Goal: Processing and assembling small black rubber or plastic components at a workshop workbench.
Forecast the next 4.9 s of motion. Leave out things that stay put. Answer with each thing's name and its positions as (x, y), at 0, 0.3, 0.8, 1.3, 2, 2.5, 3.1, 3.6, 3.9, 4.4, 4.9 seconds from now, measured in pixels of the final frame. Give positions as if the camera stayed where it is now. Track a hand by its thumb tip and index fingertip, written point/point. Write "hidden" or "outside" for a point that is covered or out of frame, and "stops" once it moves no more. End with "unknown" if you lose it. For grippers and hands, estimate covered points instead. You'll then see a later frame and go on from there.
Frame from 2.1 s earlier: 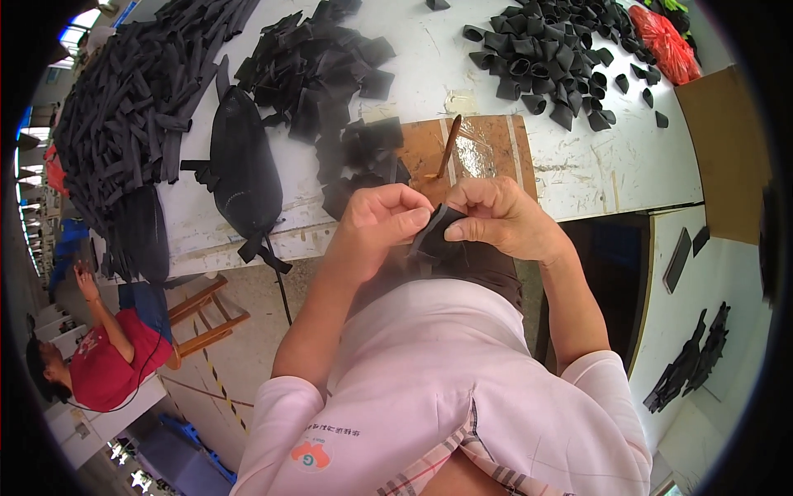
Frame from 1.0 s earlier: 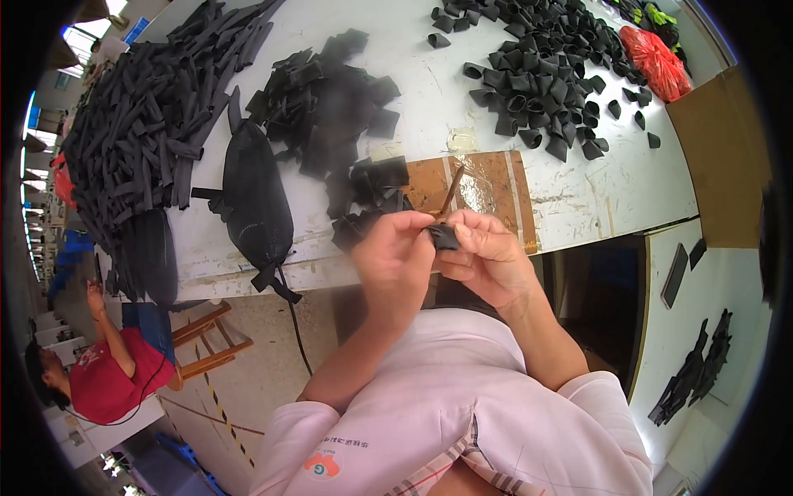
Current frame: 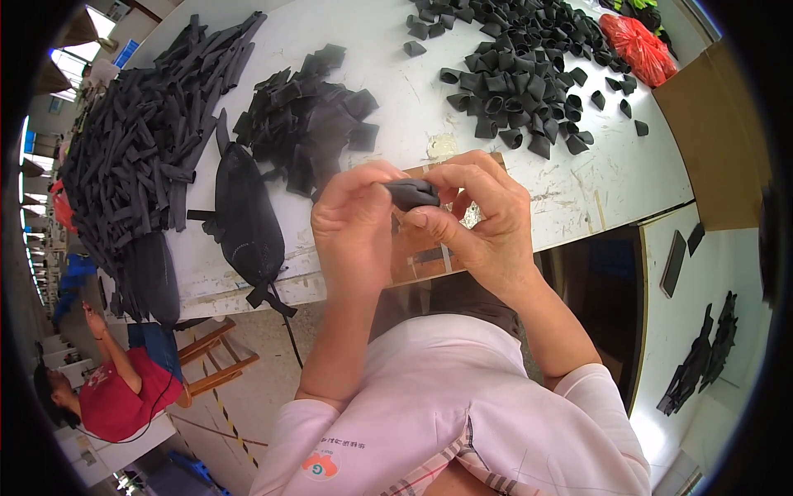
small black fabric sleeve: (410, 193) (404, 195) (516, 61) hidden hidden hidden hidden hidden hidden hidden hidden
small black fabric sleeve: hidden hidden hidden hidden (395, 254) (415, 241) (429, 244) (419, 226) (422, 222) (424, 238) (430, 215)
left hand: (384, 192)/(388, 179) (366, 200)/(369, 188) (375, 177)/(375, 156) (386, 193)/(384, 186) (369, 242)/(375, 208) (374, 221)/(386, 225) (418, 242)/(415, 241) (407, 223)/(401, 209) (415, 230)/(409, 214) (409, 245)/(407, 215) (396, 214)/(405, 181)
right hand: (415, 218)/(430, 185) (427, 201)/(435, 192) (506, 110)/(487, 114) (439, 237)/(435, 249) (414, 256)/(419, 226) (440, 260)/(436, 245) (420, 268)/(440, 228) (437, 226)/(441, 221) (430, 233)/(436, 223) (439, 231)/(436, 227) (441, 171)/(440, 203)

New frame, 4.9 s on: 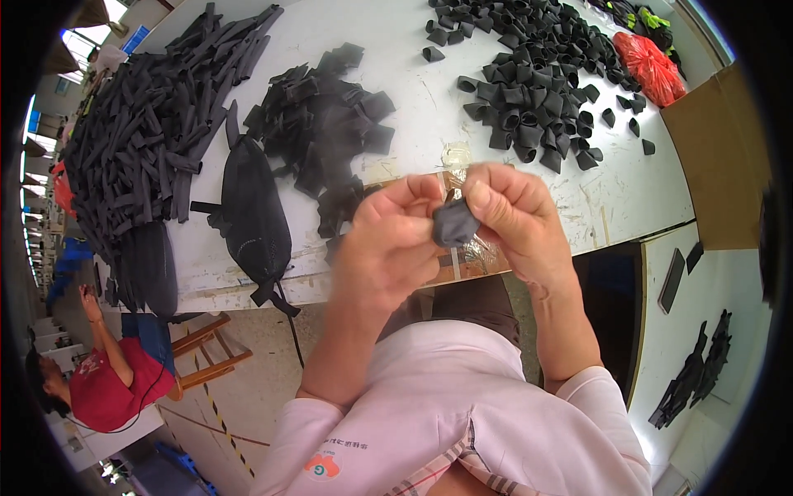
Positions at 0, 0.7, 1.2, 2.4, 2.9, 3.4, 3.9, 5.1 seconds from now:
small black fabric sleeve: (455, 223) (438, 200) (433, 195) hidden hidden hidden hidden hidden
small black fabric sleeve: hidden hidden hidden (400, 223) (431, 241) (433, 244) (441, 258) (448, 237)
left hand: (420, 220)/(432, 187) (416, 188)/(421, 179) (390, 189)/(399, 187) (411, 232)/(396, 227) (430, 262)/(427, 253) (428, 243)/(428, 246) (433, 254)/(432, 258) (425, 227)/(424, 220)
right hand: (469, 181)/(464, 212) (438, 222)/(459, 189) (445, 210)/(455, 188) (488, 190)/(471, 206) (439, 253)/(443, 257) (442, 266)/(452, 245) (447, 258)/(451, 249) (464, 217)/(465, 243)

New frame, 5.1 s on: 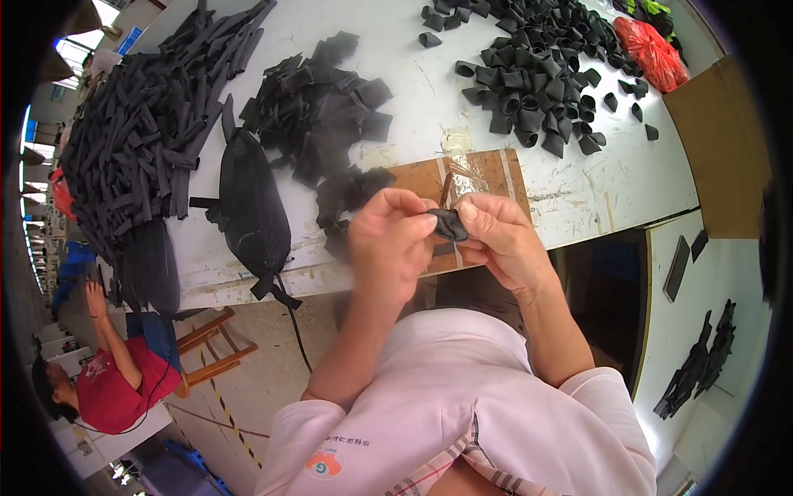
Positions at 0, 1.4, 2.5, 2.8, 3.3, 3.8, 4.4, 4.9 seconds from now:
small black fabric sleeve: (447, 224) (434, 175) hidden hidden hidden hidden hidden hidden
small black fabric sleeve: hidden hidden (428, 225) (427, 230) (419, 223) (430, 237) (440, 193) (420, 179)
left hand: (423, 214)/(422, 207) (386, 184)/(383, 171) (394, 241)/(396, 228) (410, 243)/(411, 233) (417, 242)/(413, 236) (419, 234)/(415, 219) (426, 184)/(414, 149) (374, 174)/(390, 166)
right hand: (464, 203)/(465, 230) (482, 161)/(475, 157) (437, 217)/(433, 227) (439, 218)/(435, 228) (428, 242)/(432, 232) (449, 228)/(449, 239) (455, 165)/(454, 176) (438, 198)/(453, 176)

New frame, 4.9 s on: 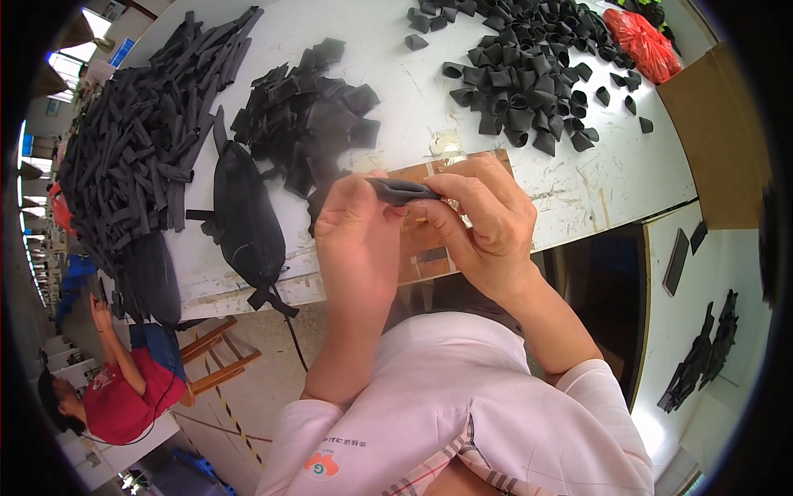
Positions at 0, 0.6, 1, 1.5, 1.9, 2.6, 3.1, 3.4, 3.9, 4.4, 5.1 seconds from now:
small black fabric sleeve: hidden hidden hidden (418, 221) (421, 224) (414, 203) (435, 199) (407, 194) (426, 189) (443, 175) hidden
left hand: (356, 188)/(371, 179) (383, 204)/(385, 201) (400, 223)/(388, 217) (410, 230)/(412, 226) (404, 230)/(399, 217) (382, 193)/(397, 177) (422, 197)/(424, 173) (375, 201)/(379, 185) (415, 199)/(417, 182) (422, 210)/(411, 180) (428, 242)/(423, 237)
right hand: (421, 208)/(434, 187) (458, 171)/(458, 176) (464, 202)/(448, 221) (424, 240)/(427, 232) (433, 228)/(435, 223) (436, 165)/(435, 198) (428, 212)/(442, 179) (419, 211)/(431, 191) (434, 208)/(442, 186) (449, 196)/(449, 188) (455, 257)/(470, 231)

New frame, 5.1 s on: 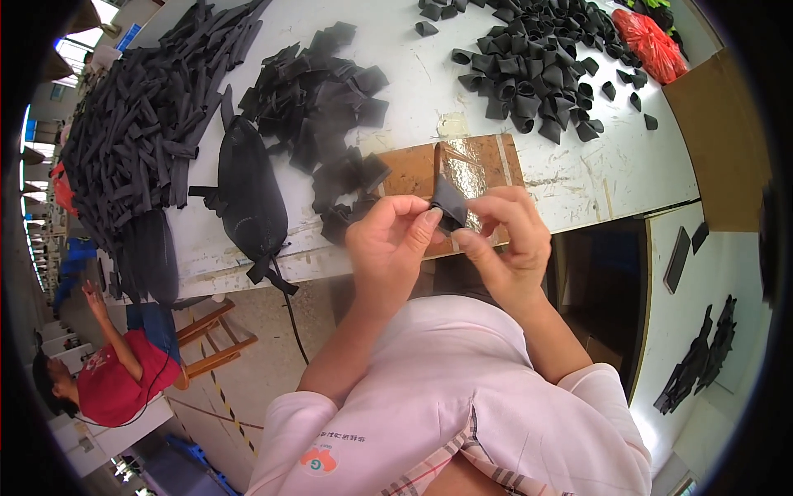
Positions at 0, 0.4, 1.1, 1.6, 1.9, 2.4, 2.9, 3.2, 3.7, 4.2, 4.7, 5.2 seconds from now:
small black fabric sleeve: hidden hidden hidden (420, 200) (423, 203) (429, 212) (433, 172) (439, 162) (410, 165) (487, 109) hidden hidden
left hand: (434, 213)/(428, 208) (428, 213)/(429, 207) (385, 172)/(380, 172) (420, 213)/(420, 210) (416, 211)/(415, 207) (413, 207)/(409, 192) (411, 163)/(416, 144) (436, 165)/(434, 139) (372, 165)/(379, 154) (386, 174)/(384, 148) (438, 215)/(430, 213) (432, 218)/(430, 214)
right hand: (461, 227)/(476, 202) (459, 229)/(461, 222) (462, 214)/(460, 215) (429, 224)/(433, 210) (437, 223)/(438, 207) (451, 201)/(448, 216) (439, 146)/(438, 172) (440, 179)/(458, 149) (434, 173)/(444, 164) (489, 137)/(489, 152) (464, 214)/(467, 224) (474, 214)/(474, 200)

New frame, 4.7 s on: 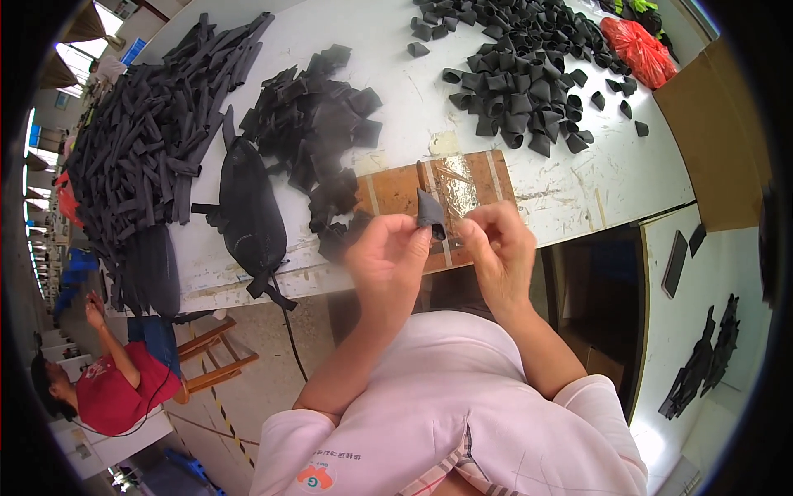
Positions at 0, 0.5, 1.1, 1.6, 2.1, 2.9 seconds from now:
small black fabric sleeve: (430, 213) (444, 222) hidden hidden hidden hidden
bunch of black fabric pieces: (335, 198) (335, 198) (338, 193) (382, 212) stops
left hand: (427, 231)/(420, 229) (423, 234)/(421, 230) (355, 188)/(352, 185) (378, 219)/(367, 207) (366, 213)/(361, 214) (413, 261)/(413, 254)
right hand: (452, 229)/(456, 238) (463, 228)/(462, 215) (487, 202)/(481, 204) (462, 230)/(459, 231) (450, 242)/(449, 245) (427, 235)/(424, 227)

